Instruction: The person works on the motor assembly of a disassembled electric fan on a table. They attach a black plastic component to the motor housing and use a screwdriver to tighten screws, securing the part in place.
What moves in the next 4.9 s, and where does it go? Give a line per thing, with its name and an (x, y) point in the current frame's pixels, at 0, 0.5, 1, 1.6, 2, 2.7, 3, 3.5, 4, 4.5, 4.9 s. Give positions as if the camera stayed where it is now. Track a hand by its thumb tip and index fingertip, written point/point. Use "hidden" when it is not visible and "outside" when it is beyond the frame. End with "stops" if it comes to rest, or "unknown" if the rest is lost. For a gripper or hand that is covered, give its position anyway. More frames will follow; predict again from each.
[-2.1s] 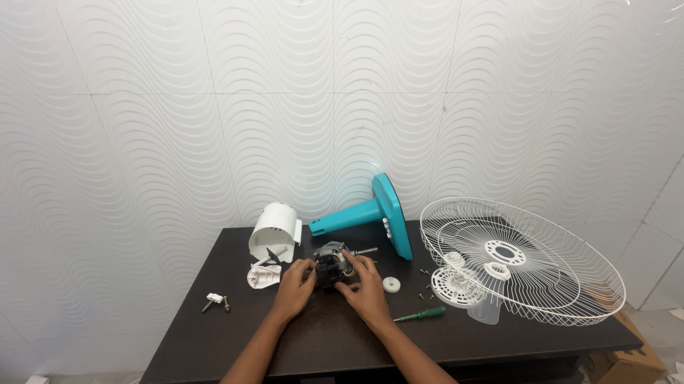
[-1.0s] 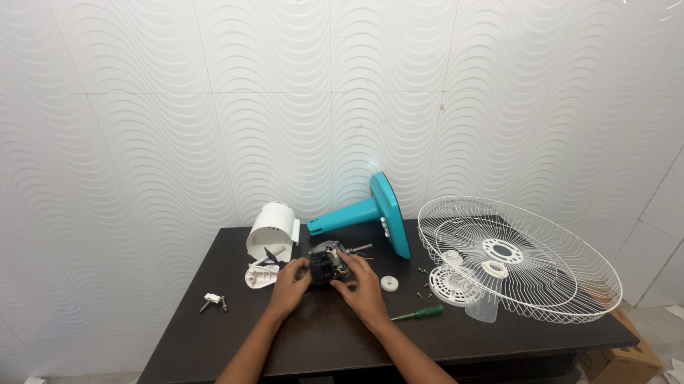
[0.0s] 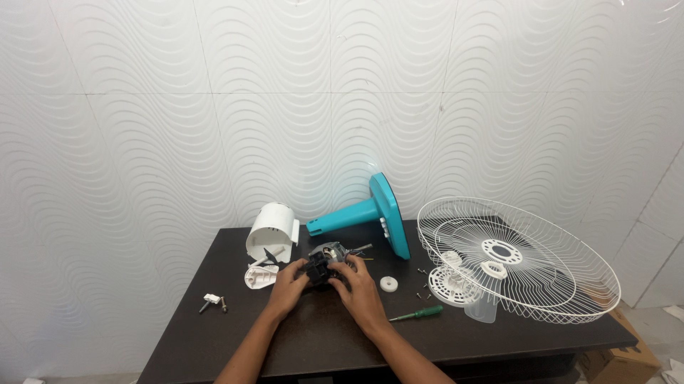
black plastic motor component: (317, 269) (316, 269) (314, 266) (327, 268) (334, 279) (339, 283) stops
small metal screw: hidden hidden hidden hidden hidden hidden hidden hidden hidden (400, 291) (365, 291)
left hand: (313, 272)/(316, 272) (311, 268)/(315, 271) (308, 268)/(317, 266) (315, 271)/(312, 267) (326, 276)/(318, 269) (335, 281)/(323, 269) (336, 282)/(324, 271) (336, 281)/(324, 270) (336, 281)/(323, 271) (334, 283)/(324, 268) (335, 283)/(331, 264)
right hand: (329, 281)/(330, 265) (331, 282)/(329, 257) (331, 278)/(331, 251) (337, 286)/(340, 249) (343, 292)/(346, 253) (437, 291)/(435, 284) (444, 302)/(440, 297) (435, 300)/(431, 296) (423, 294)/(422, 289) (404, 294)/(405, 290) (369, 292)/(367, 285)

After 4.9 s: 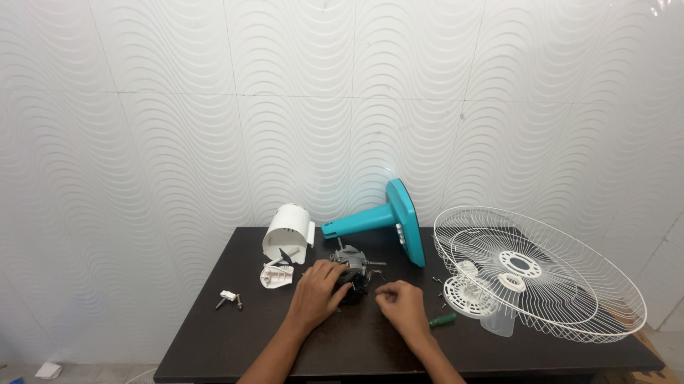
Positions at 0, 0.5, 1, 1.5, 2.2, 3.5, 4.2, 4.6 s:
small metal screw: (377, 295) hidden hidden hidden hidden (367, 270) (360, 272) (358, 272)
left hand: (349, 286)/(346, 266) (345, 286)/(343, 272) (328, 267)/(324, 263) (348, 286)/(351, 272) (345, 292)/(350, 277) (343, 288)/(350, 274) (340, 283)/(341, 276) (340, 286)/(344, 276)
right hand: (382, 296)/(379, 290) (339, 334)/(330, 322) (341, 336)/(323, 323) (353, 325)/(342, 319) (372, 297)/(361, 282) (370, 271)/(371, 265) (362, 278)/(363, 272) (359, 278)/(359, 270)

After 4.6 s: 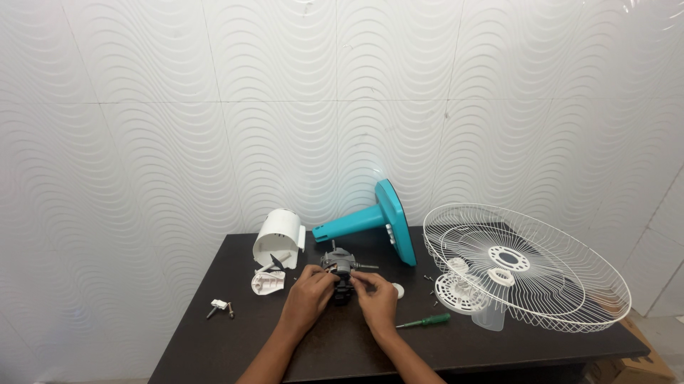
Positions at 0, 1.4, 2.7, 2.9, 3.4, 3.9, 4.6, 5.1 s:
green-handled screwdriver: (425, 321) (425, 321) (425, 321) (425, 321) (425, 321) (425, 321) (418, 319) (391, 295)
left hand: (333, 288)/(336, 278) (331, 286)/(336, 279) (332, 283)/(334, 272) (331, 283)/(338, 266) (332, 285)/(344, 269) (333, 283)/(340, 266) (333, 283)/(335, 268) (332, 285)/(335, 263)
right hand: (352, 279)/(351, 271) (346, 283)/(348, 274) (345, 279)/(346, 272) (345, 279)/(348, 270) (345, 278)/(347, 269) (363, 277)/(363, 265) (428, 319)/(422, 308) (395, 306)/(397, 298)

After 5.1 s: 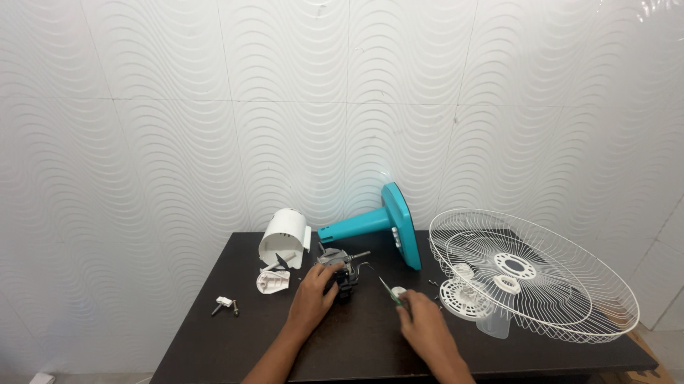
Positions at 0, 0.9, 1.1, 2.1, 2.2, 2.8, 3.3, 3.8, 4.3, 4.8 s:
green-handled screwdriver: (394, 298) (363, 290) (363, 290) (360, 289) stops
right hand: (399, 309)/(400, 301) (367, 299)/(369, 294) (366, 299)/(368, 294) (364, 297)/(365, 294) (363, 296)/(364, 292) (359, 299)/(365, 291) (357, 293)/(364, 294) (359, 298)/(365, 289) (357, 295)/(365, 297) (358, 290)/(367, 292)

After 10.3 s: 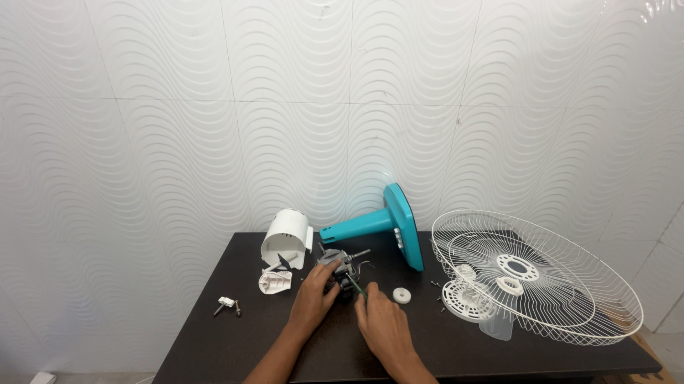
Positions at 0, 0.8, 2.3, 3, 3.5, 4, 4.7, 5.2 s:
green-handled screwdriver: (359, 290) (361, 289) (359, 286) (357, 285) (364, 287) (364, 288) (370, 286) (375, 289)
left hand: (338, 287)/(339, 259) (339, 287)/(339, 259) (337, 284)/(339, 259) (337, 285)/(338, 259) (336, 284)/(337, 259) (336, 285)/(338, 259) (346, 287)/(327, 245) (347, 293)/(330, 256)
right hand: (359, 298)/(367, 302) (362, 299)/(370, 297) (357, 290)/(366, 292) (359, 293)/(365, 291) (360, 291)/(367, 289) stops

